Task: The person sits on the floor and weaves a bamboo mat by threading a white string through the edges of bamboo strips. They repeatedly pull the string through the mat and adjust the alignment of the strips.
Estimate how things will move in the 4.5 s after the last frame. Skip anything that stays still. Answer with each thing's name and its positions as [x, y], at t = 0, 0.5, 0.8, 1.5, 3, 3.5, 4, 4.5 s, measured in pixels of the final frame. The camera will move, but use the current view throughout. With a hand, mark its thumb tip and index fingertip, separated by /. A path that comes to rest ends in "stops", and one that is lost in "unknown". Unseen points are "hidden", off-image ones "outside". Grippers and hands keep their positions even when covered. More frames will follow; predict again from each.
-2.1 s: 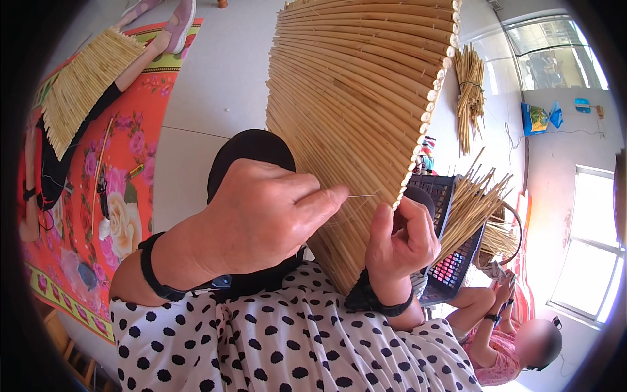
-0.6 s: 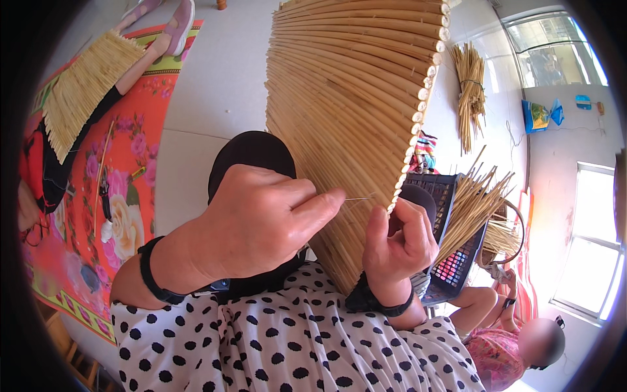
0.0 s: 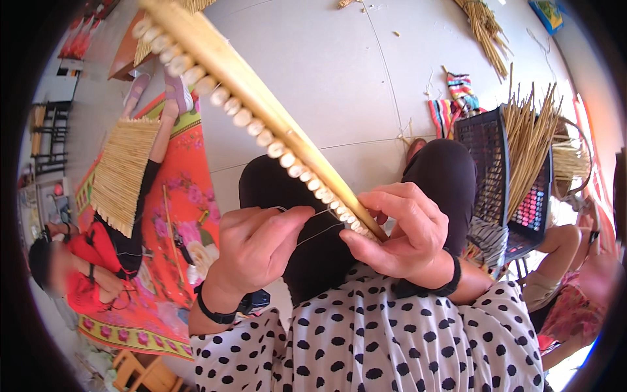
bamboo strip mat: [279, 132] [253, 150] [258, 152] [259, 156] [264, 149] [265, 146] [272, 138] [275, 144]
needle with white string: [320, 213] hidden hidden hidden hidden [323, 189] [325, 180] [327, 184]
left hand: [297, 219]/[309, 207] [268, 235]/[271, 232] [276, 231]/[273, 227] [273, 243]/[265, 237] [286, 222]/[267, 213] [277, 220]/[259, 200] [292, 207]/[281, 201] [290, 221]/[283, 201]
right hand: [339, 228]/[362, 193] [318, 255]/[342, 216] [317, 251]/[337, 224] [321, 259]/[336, 232] [320, 241]/[333, 212] [314, 230]/[332, 208] [319, 227]/[339, 202] [321, 237]/[333, 209]

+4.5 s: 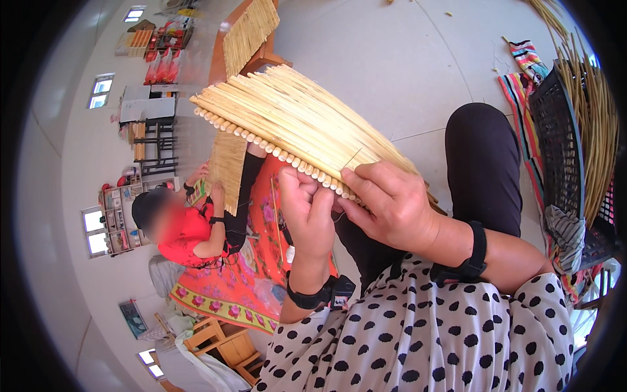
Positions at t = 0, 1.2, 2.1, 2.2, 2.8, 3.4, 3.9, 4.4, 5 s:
bamboo strip mat: [299, 130] [320, 132] [472, 73] [479, 82] [475, 58] [467, 115] [467, 115] [466, 114] [436, 112]
needle with white string: [353, 157] hidden [448, 109] hidden hidden hidden [471, 180] [389, 217] [339, 209]
left hand: [325, 186]/[315, 169] [242, 198]/[242, 180] [425, 190]/[423, 151] [446, 202]/[444, 156] [465, 190]/[455, 144] [457, 215]/[455, 178] [467, 181]/[467, 179] [309, 179]/[326, 175] [322, 190]/[311, 171]
right hand: [347, 199]/[346, 173] [353, 243]/[339, 214] [478, 94]/[484, 114] [485, 92]/[493, 113] [481, 129]/[493, 140] [488, 148]/[502, 163] [484, 152]/[500, 168] [487, 149]/[506, 165] [450, 162]/[476, 173]

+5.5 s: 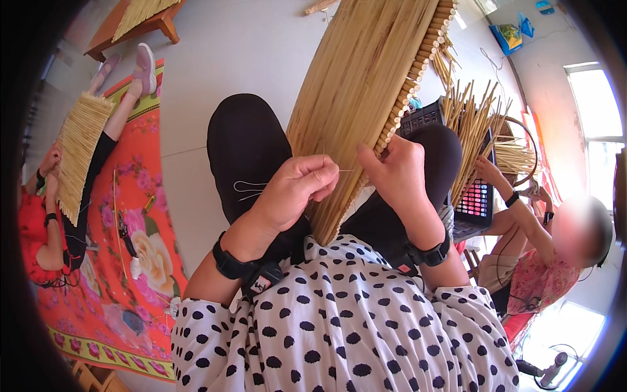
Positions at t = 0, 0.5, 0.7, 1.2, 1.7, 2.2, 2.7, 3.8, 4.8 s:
bamboo strip mat: [358, 98] [356, 92] [364, 92] [368, 89] [364, 94] [363, 93] [361, 93] [312, 102] [298, 69]
needle with white string: [342, 171] [341, 156] [304, 132] [348, 153] [339, 164] [337, 167] [335, 166] [292, 153] [279, 159]
left hand: [335, 170]/[326, 187] [331, 147]/[318, 156] [301, 136]/[307, 111] [325, 161]/[321, 157] [313, 178]/[322, 164] [313, 180]/[321, 166] [313, 179]/[320, 166] [270, 158]/[284, 147] [258, 169]/[272, 155]
right hand: [361, 147]/[375, 154] [355, 153]/[371, 158] [361, 152]/[376, 158] [355, 182]/[364, 158] [350, 185]/[354, 171] [349, 185]/[353, 171] [349, 186]/[354, 171] [308, 181]/[326, 133] [306, 190]/[319, 135]

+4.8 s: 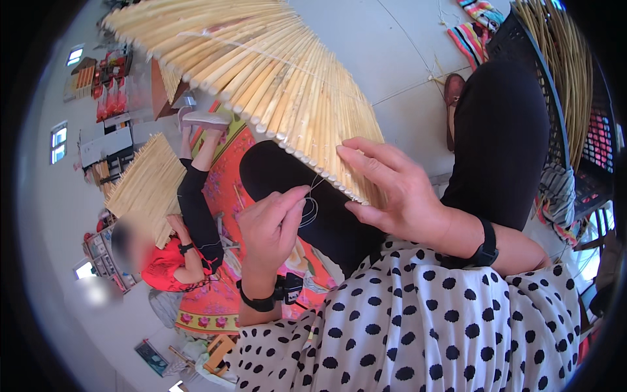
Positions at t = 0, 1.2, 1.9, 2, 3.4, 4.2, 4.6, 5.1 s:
bamboo strip mat: [284, 88] [381, 52] [382, 58] [382, 57] [381, 59] [380, 42] [388, 32] [380, 35]
needle with white string: [316, 184] [381, 139] [379, 142] [377, 143] [374, 147] [394, 135] [388, 133] [381, 129]
left hand: [299, 201]/[303, 186] [353, 165]/[358, 144] [357, 169]/[354, 154] [356, 170]/[354, 153] [357, 178]/[354, 156] [376, 160]/[374, 147] [389, 139]/[380, 142] [369, 155]/[358, 155]
right hand: [356, 204]/[341, 150] [423, 159]/[422, 128] [421, 163]/[420, 128] [420, 164]/[420, 128] [420, 164]/[418, 133] [431, 156]/[430, 124] [450, 143]/[449, 107] [445, 133]/[445, 103]

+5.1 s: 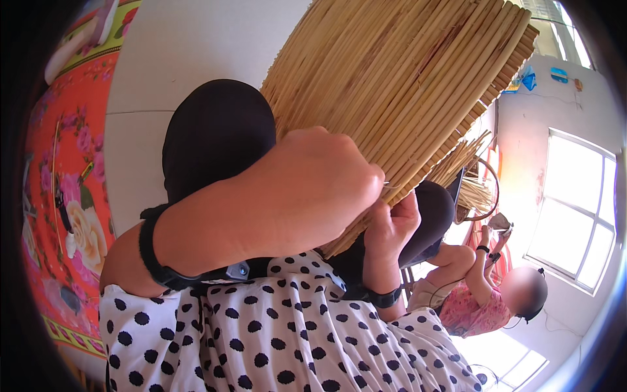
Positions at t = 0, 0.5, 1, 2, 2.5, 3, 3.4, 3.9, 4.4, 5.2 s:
bamboo strip mat: [382, 98] [385, 106] [386, 109] [383, 113] [383, 115] [360, 109] [298, 58] [285, 85] [292, 60] [329, 99]
needle with white string: [386, 183] [387, 179] [386, 179] [380, 179] [378, 182] [362, 192] [281, 202] [235, 221] [255, 210] [331, 191]
left hand: [344, 192]/[340, 189] [353, 182]/[352, 179] [349, 189]/[349, 183] [348, 187]/[342, 186] [344, 190]/[339, 186] [330, 199]/[335, 194] [257, 206]/[277, 195] [223, 224]/[236, 212] [241, 208]/[262, 194] [292, 196]/[329, 177]
right hand: [374, 195]/[384, 174] [368, 198]/[382, 175] [363, 201]/[378, 177] [361, 202]/[376, 177] [358, 204]/[372, 179] [340, 213]/[351, 184] [299, 222]/[320, 176] [290, 239]/[306, 181] [289, 232]/[308, 176] [317, 207]/[343, 156]

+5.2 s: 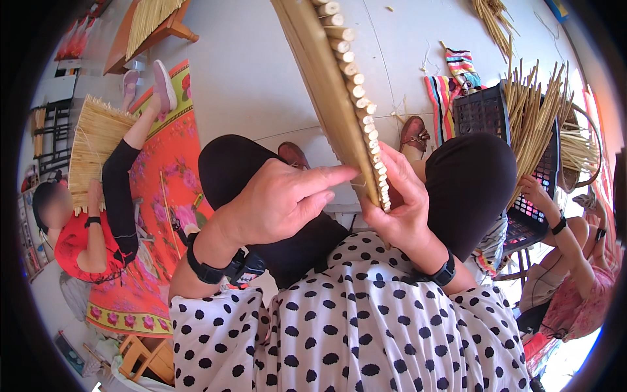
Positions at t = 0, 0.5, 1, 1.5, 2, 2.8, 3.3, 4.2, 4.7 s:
bamboo strip mat: [338, 98] [339, 111] [287, 76] [289, 72] [289, 74] [300, 79] [296, 83] [292, 82] [301, 66]
needle with white string: [358, 182] [341, 184] [299, 200] [294, 200] [290, 210] [302, 204] [298, 210] hidden hidden
left hand: [321, 194]/[351, 170] [322, 193]/[332, 177] [292, 201]/[296, 190] [288, 199]/[288, 190] [279, 206]/[281, 199] [293, 202]/[293, 194] [289, 197]/[286, 194] [298, 190]/[295, 189] [300, 172]/[274, 153]
right hand: [366, 199]/[367, 146] [356, 200]/[360, 147] [337, 217]/[331, 165] [336, 216]/[331, 160] [333, 221]/[335, 165] [338, 222]/[341, 165] [335, 220]/[334, 165] [330, 218]/[332, 165] [303, 217]/[309, 161]

